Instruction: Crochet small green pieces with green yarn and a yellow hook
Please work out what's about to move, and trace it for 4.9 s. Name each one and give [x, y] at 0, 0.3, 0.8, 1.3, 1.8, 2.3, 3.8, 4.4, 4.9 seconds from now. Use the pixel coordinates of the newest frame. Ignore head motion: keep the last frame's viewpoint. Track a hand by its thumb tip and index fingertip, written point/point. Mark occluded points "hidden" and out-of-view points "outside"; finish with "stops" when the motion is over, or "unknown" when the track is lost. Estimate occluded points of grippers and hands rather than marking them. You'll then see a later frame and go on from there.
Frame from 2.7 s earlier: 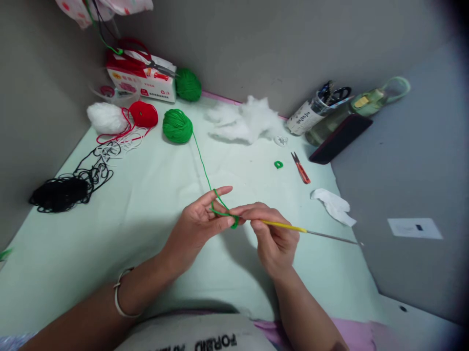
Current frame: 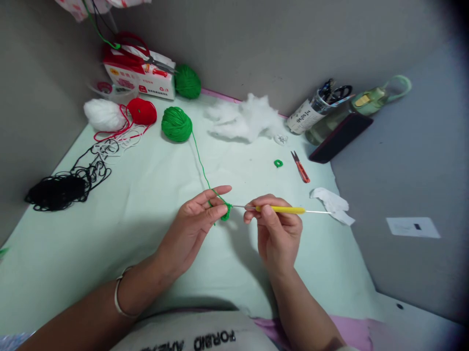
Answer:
yellow-handled crochet hook: [283, 210] [264, 233] [282, 203] [277, 210] [262, 245] [282, 201] [287, 222] [265, 254] [285, 219]
small green crochet piece: [226, 213] [233, 219] [228, 213] [236, 212] [236, 212] [236, 212] [231, 210] stops
left hand: [230, 204]/[231, 188] [235, 211]/[232, 187] [231, 207]/[237, 193] [239, 219]/[232, 185] [238, 214]/[232, 185] [234, 211]/[235, 190] [233, 209]/[231, 197] [235, 209]/[234, 188] [229, 207]/[230, 186]
right hand: [264, 205]/[256, 205] [241, 216]/[232, 207] [265, 202]/[254, 204] [254, 205]/[246, 203] [244, 216]/[233, 210] [266, 199]/[255, 203] [258, 216]/[244, 216] [241, 223]/[231, 218] [258, 212]/[249, 210]

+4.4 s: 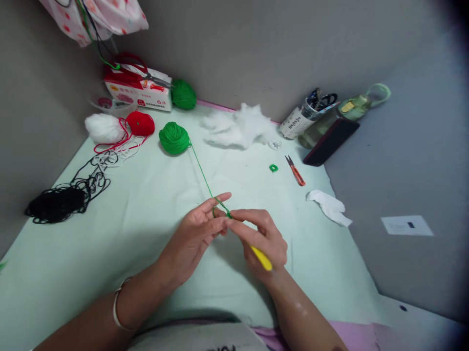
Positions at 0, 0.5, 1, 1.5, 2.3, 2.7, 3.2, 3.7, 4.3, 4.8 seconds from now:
yellow-handled crochet hook: [261, 257] [277, 222] [277, 215] [248, 256] [265, 235] [277, 212] [279, 220] [281, 217] [267, 249] [273, 204]
small green crochet piece: [229, 214] [227, 215] [230, 219] [229, 214] [232, 224] [226, 219] [235, 222] [227, 220] [235, 229] [234, 219]
left hand: [231, 214]/[230, 194] [226, 212]/[226, 192] [231, 217]/[231, 196] [230, 214]/[232, 197] [232, 217]/[228, 193] [227, 212]/[234, 199] [232, 217]/[234, 198] [225, 211]/[232, 196] [237, 223]/[233, 194] [233, 220]/[234, 198]
right hand: [237, 228]/[227, 223] [253, 216]/[243, 215] [257, 212]/[245, 215] [235, 226]/[222, 221] [239, 220]/[230, 214] [259, 209]/[250, 211] [254, 216]/[246, 215] [259, 211]/[252, 212] [241, 225]/[233, 218] [260, 202]/[250, 207]

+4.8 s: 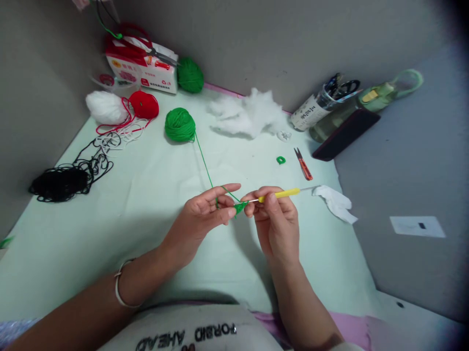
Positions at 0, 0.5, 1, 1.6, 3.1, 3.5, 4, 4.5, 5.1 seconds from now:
yellow-handled crochet hook: [282, 194] [290, 203] [293, 208] [287, 220] [286, 195] [289, 200] [283, 248] [251, 255] [288, 214]
small green crochet piece: [240, 208] [236, 208] [233, 204] [230, 203] [240, 206] [237, 207] [230, 206] [231, 206] [236, 206]
left hand: [238, 208]/[240, 187] [236, 205]/[239, 186] [233, 201]/[238, 183] [233, 198]/[239, 188] [238, 206]/[239, 185] [237, 207]/[237, 186] [232, 206]/[229, 182] [238, 207]/[232, 180] [239, 207]/[240, 187]
right hand: [268, 192]/[257, 197] [269, 202]/[257, 203] [269, 205]/[256, 204] [255, 211]/[248, 205] [273, 194]/[259, 197] [270, 199]/[256, 201] [252, 227]/[239, 221] [235, 221]/[226, 215] [257, 209]/[250, 205]

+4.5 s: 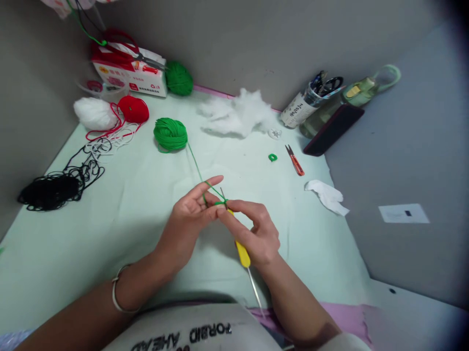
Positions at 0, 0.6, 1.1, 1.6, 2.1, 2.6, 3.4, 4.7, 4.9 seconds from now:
yellow-handled crochet hook: [242, 251] [274, 208] [267, 218] [279, 202] [266, 220] [251, 233] [268, 194] [276, 195] [277, 213]
small green crochet piece: [221, 204] [226, 204] [230, 209] [225, 203] [228, 205] [223, 206] [230, 203] [226, 205] [224, 204]
left hand: [227, 205]/[222, 179] [229, 204]/[230, 185] [229, 204]/[229, 185] [224, 198]/[228, 186] [227, 201]/[233, 188] [230, 206]/[228, 184] [225, 204]/[232, 188] [224, 200]/[227, 187] [222, 200]/[224, 184]
right hand: [227, 219]/[216, 213] [246, 205]/[238, 201] [237, 212]/[227, 204] [262, 197]/[252, 197] [243, 210]/[233, 201] [235, 211]/[223, 202] [252, 194]/[245, 194] [259, 194]/[247, 197] [250, 207]/[237, 204]

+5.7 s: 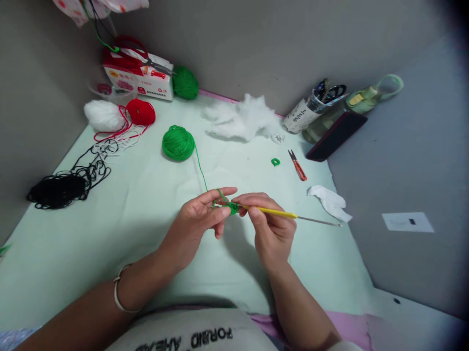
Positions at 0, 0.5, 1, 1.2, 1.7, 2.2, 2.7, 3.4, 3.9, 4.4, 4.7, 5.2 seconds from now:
yellow-handled crochet hook: [275, 212] [281, 203] [280, 219] [278, 198] [265, 219] [273, 212] [276, 223] [275, 202] [276, 194] [286, 214] [254, 254] [279, 215]
left hand: [234, 208]/[237, 192] [231, 203]/[235, 190] [232, 205]/[239, 197] [234, 206]/[234, 186] [229, 202]/[228, 184] [233, 206]/[240, 192] [239, 213]/[233, 186] [232, 206]/[234, 188] [230, 205]/[234, 189] [230, 207]/[230, 188] [233, 210]/[229, 185] [233, 208]/[237, 192]
right hand: [247, 208]/[238, 205] [262, 200]/[252, 201] [255, 210]/[247, 204] [263, 198]/[251, 199] [238, 208]/[237, 207] [246, 214]/[250, 208] [241, 213]/[238, 210] [253, 200]/[247, 200] [262, 193]/[251, 204] [258, 209]/[243, 213] [236, 223]/[222, 215] [249, 207]/[238, 207]

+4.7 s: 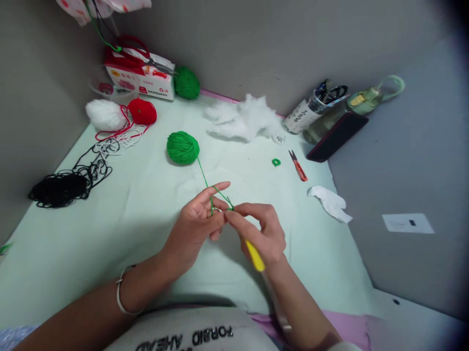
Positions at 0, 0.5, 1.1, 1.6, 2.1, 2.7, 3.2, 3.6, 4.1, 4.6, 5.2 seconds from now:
yellow-handled crochet hook: [254, 253] [279, 215] [273, 210] [286, 205] [275, 208] [280, 199] [261, 262] [278, 229] [288, 215] [264, 240] [288, 210]
left hand: [234, 210]/[229, 185] [234, 208]/[238, 192] [233, 208]/[237, 193] [230, 202]/[231, 188] [230, 204]/[234, 189] [229, 200]/[233, 191] [228, 203]/[224, 182] [229, 206]/[223, 180] [228, 202]/[231, 183] [231, 203]/[237, 191] [228, 200]/[234, 189]
right hand: [237, 223]/[223, 215] [249, 207]/[239, 207] [251, 205]/[241, 203] [264, 202]/[252, 203] [249, 203]/[243, 201] [263, 198]/[251, 202] [239, 223]/[224, 219] [247, 216]/[235, 214] [261, 208]/[250, 206] [243, 217]/[231, 210] [259, 204]/[252, 202]

